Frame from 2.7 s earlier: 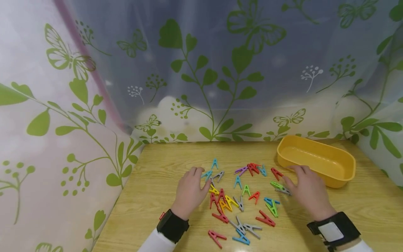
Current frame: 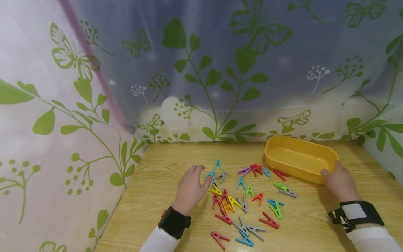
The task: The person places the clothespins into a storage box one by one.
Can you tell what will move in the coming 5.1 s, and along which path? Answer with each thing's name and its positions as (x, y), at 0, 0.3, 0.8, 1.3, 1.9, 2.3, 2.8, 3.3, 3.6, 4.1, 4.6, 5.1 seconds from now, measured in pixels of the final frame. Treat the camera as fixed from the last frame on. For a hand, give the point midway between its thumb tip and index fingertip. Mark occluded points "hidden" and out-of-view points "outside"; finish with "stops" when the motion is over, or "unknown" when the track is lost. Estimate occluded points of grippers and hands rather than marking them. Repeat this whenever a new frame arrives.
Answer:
yellow plastic storage box: (302, 159) (295, 158) (286, 157) (278, 157) (268, 157) (262, 157) (256, 157) (252, 157) stops
left hand: (208, 171) (208, 170) (210, 169) (216, 167) (225, 161) stops
right hand: (327, 164) (321, 162) (310, 160) (301, 159) (291, 158) (286, 157) (279, 157) (275, 156) stops

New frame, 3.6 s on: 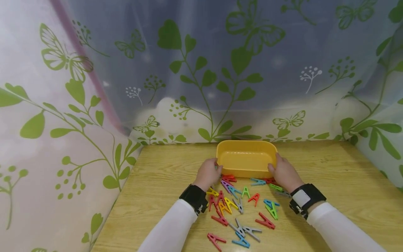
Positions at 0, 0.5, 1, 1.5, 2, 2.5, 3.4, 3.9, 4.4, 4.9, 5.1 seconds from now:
left hand: (219, 161) (218, 160) (218, 160) (221, 160) (220, 158) (218, 156) (219, 155) (229, 166) stops
right hand: (270, 157) (269, 157) (269, 157) (269, 159) (269, 162) (268, 165) (267, 167) (269, 155) stops

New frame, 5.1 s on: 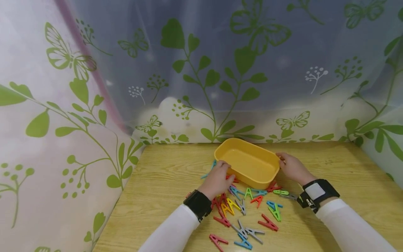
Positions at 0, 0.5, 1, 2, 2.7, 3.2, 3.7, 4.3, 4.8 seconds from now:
left hand: (231, 169) (228, 167) (228, 167) (224, 166) (221, 166) (221, 168) stops
right hand: (274, 156) (272, 162) (270, 167) (264, 178) (260, 183) (261, 168) (262, 165) stops

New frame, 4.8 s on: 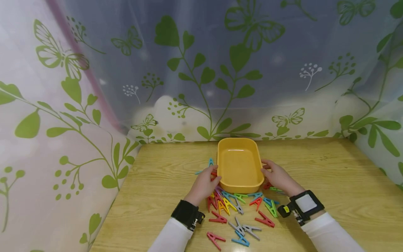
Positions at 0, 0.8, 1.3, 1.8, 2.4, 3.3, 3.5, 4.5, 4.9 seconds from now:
right hand: (258, 162) (259, 163) (258, 163) (258, 164) (258, 163) (263, 160) (269, 159) (273, 180) (272, 180)

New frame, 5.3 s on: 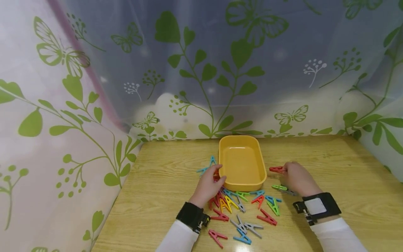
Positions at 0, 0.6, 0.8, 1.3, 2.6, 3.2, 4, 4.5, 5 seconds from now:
red clothespin: (277, 169) (259, 164) (253, 168) (248, 174) (256, 180) (252, 179) stops
green clothespin: (280, 188) (280, 188) (280, 188) (280, 188) (280, 188) (280, 188) (278, 186) (276, 181) (273, 171)
right hand: (279, 171) (263, 165) (256, 168) (251, 173) (251, 172) (269, 170) (279, 184) (277, 178) (274, 171)

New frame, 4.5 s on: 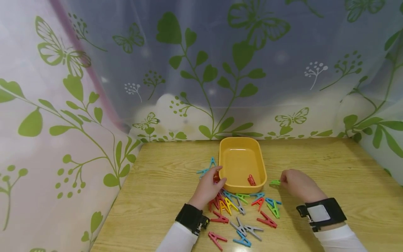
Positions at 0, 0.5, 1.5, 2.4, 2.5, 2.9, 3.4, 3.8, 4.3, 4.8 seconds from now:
green clothespin: (276, 183) (273, 173) (241, 180) hidden hidden hidden hidden hidden hidden hidden
right hand: (277, 180) (274, 173) (243, 178) (243, 179) (243, 178) (248, 168) (270, 165) (272, 179) (277, 184) (277, 184)

